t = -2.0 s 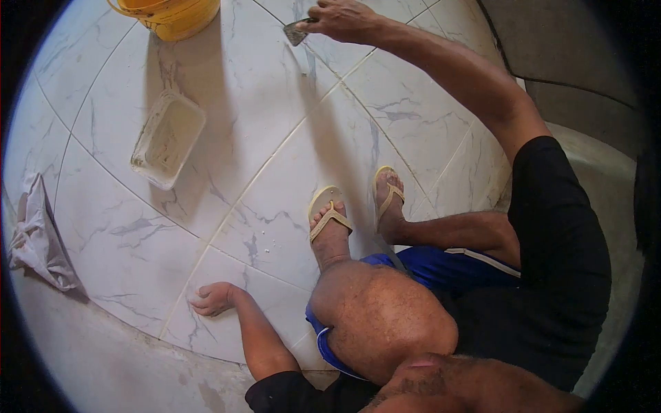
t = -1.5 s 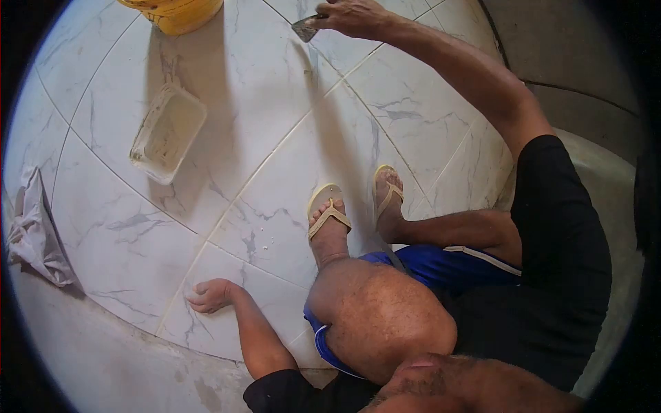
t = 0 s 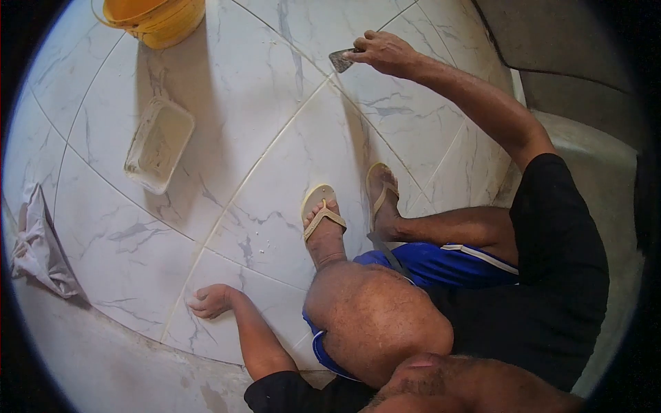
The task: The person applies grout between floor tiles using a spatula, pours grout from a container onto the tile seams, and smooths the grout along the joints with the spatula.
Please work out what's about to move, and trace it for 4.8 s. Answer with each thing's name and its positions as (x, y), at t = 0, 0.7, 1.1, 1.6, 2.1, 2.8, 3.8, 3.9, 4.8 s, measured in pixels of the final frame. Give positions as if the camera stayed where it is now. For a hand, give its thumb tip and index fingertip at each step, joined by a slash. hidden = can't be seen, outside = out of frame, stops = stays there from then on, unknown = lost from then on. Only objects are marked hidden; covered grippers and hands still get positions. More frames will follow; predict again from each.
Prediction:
metal putty spatula: (345, 58) (377, 35) (348, 43) (336, 43) (320, 40) (316, 24) (305, 18) (302, 19) (431, 112)
white plastic grout container: (159, 145) (159, 145) (159, 145) (159, 145) (162, 138) (167, 127) (188, 109) (193, 105) (328, 54)
left hand: (194, 295)/(188, 305) (189, 294)/(187, 306) (156, 216)/(154, 224) (129, 190)/(138, 200) (140, 174)/(146, 178) (144, 155)/(148, 160) (162, 145)/(169, 148) (166, 141)/(172, 143) (309, 71)/(291, 62)
right hand: (361, 54)/(342, 54) (395, 36)/(380, 32) (359, 45)/(356, 45) (352, 39)/(336, 40) (338, 36)/(321, 38) (334, 18)/(317, 21) (325, 15)/(309, 15) (320, 19)/(306, 17) (435, 119)/(429, 106)

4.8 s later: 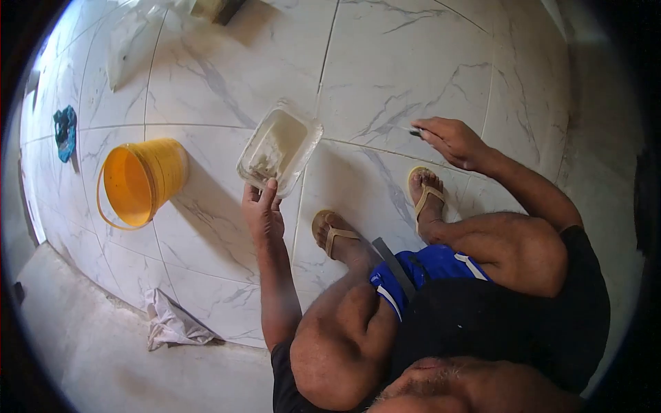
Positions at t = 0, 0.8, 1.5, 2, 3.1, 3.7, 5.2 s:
metal putty spatula: (416, 131) (356, 117) (345, 107) (342, 105) (338, 146) (341, 143) (398, 114)
white plastic grout container: (279, 149) (337, 136) (332, 134) (325, 133) (322, 129) (321, 127) (278, 108)
left hand: (273, 180)/(262, 167) (336, 167)/(317, 152) (329, 163)/(312, 148) (321, 163)/(308, 149) (319, 162)/(305, 147) (317, 161)/(302, 146) (270, 137)/(257, 125)
right hand: (422, 139)/(413, 122) (376, 131)/(372, 122) (369, 121)/(357, 109) (366, 119)/(360, 109) (358, 148)/(348, 137) (366, 141)/(354, 136) (412, 124)/(405, 115)

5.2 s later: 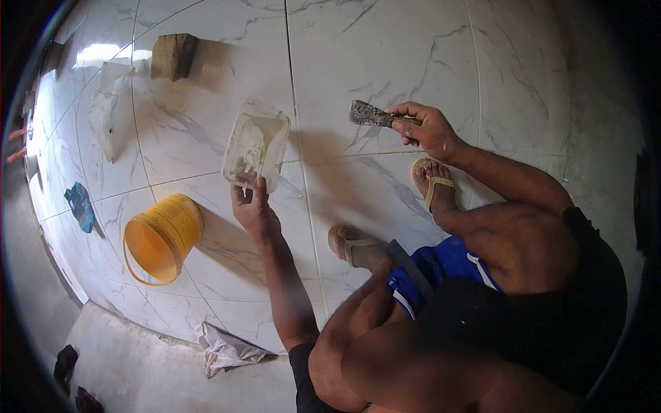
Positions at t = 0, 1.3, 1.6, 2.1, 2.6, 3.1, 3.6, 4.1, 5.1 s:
metal putty spatula: (377, 117) (379, 134) (380, 133) (380, 132) (381, 130) (383, 127) (385, 124) stops
white plastic grout container: (256, 147) (262, 132) (261, 131) (261, 123) (262, 113) (260, 100) (258, 89) (256, 80) (257, 62)
left hand: (257, 178)/(243, 168) (269, 164)/(246, 153) (272, 164)/(246, 153) (268, 156)/(243, 146) (270, 145)/(245, 135) (265, 131)/(242, 122) (264, 118)/(239, 109) (261, 108)/(238, 99) (259, 91)/(236, 85)
right hand: (394, 124)/(386, 115) (394, 141)/(387, 131) (395, 141)/(388, 132) (396, 139)/(388, 131) (396, 138)/(389, 128) (398, 134)/(391, 125) (400, 132)/(393, 123) stops

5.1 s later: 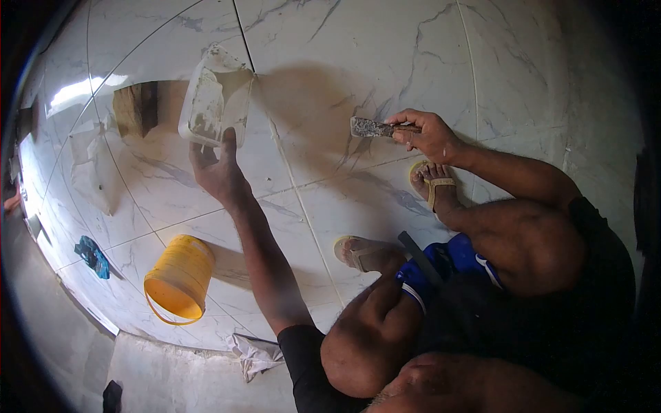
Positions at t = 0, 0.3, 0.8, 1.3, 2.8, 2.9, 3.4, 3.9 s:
metal putty spatula: (378, 128) (378, 128) (379, 126) (379, 118) (378, 103) (378, 101) (379, 100) (380, 96)
white plastic grout container: (217, 96) (215, 91) (213, 82) (211, 67) (199, 33) (199, 30) (197, 20) (195, 11)
left hand: (228, 130)/(202, 126) (230, 124)/(199, 120) (225, 111)/(199, 109) (224, 96)/(193, 94) (208, 55)/(180, 58) (208, 54)/(180, 56) (205, 41)/(178, 44) (204, 28)/(178, 33)
right hand: (395, 137)/(386, 125) (395, 136)/(387, 125) (395, 135)/(387, 123) (396, 127)/(387, 115) (395, 110)/(386, 100) (394, 108)/(385, 99) (395, 107)/(387, 98) (397, 104)/(388, 95)

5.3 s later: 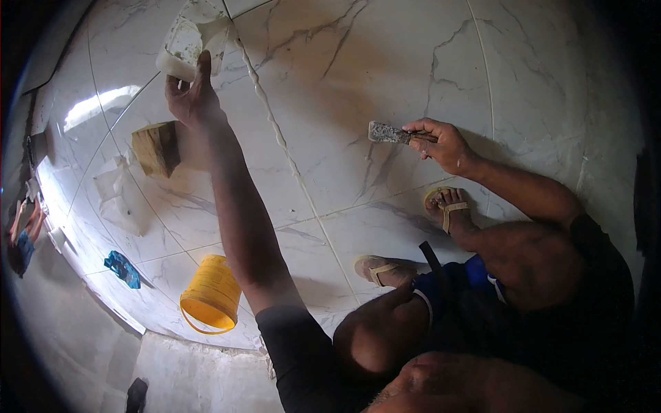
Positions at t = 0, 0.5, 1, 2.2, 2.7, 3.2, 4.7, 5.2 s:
metal putty spatula: (396, 134) (394, 133) (396, 132) (323, 99) (300, 185) (299, 192) (212, 12) (205, 30)
white plastic grout container: (194, 36) (191, 31) (194, 33) (203, 201) stops
left hand: (204, 54)/(182, 58) (203, 45)/(182, 50) (207, 48)/(183, 53) (209, 235)/(214, 221) (271, 253)/(268, 240) (319, 243)/(300, 235) (238, 169)/(228, 150) (238, 168)/(227, 150)
right hand: (411, 145)/(402, 132) (409, 143)/(402, 131) (412, 144)/(403, 131) (344, 99)/(330, 83) (312, 183)/(305, 170) (303, 188)/(296, 176) (217, 5)/outside (209, 16)/(205, 16)

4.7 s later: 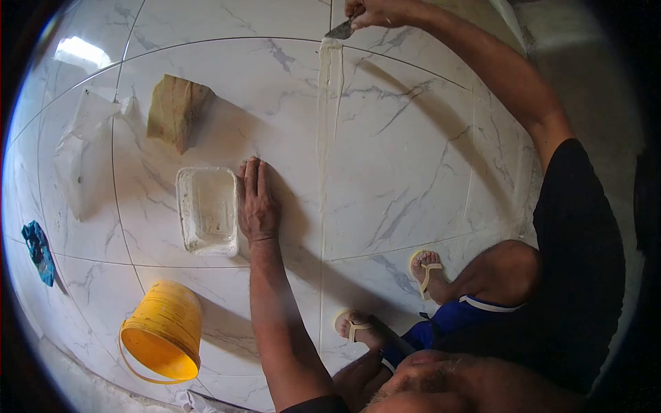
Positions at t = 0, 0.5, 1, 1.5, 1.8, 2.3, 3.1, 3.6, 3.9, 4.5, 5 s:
metal putty spatula: (343, 29) (331, 38) (346, 41) (353, 45) (354, 47) (377, 46) (349, 92) (356, 50) (368, 47) (398, 50) (350, 35)
right hand: (357, 28)/(355, 17) (345, 30)/(343, 28) (363, 39)/(361, 37) (365, 41)/(368, 37) (368, 46)/(369, 40) (385, 46)/(383, 39) (359, 85)/(357, 78) (368, 45)/(369, 38) (380, 42)/(381, 36) (408, 45)/(409, 41) (361, 30)/(364, 24)

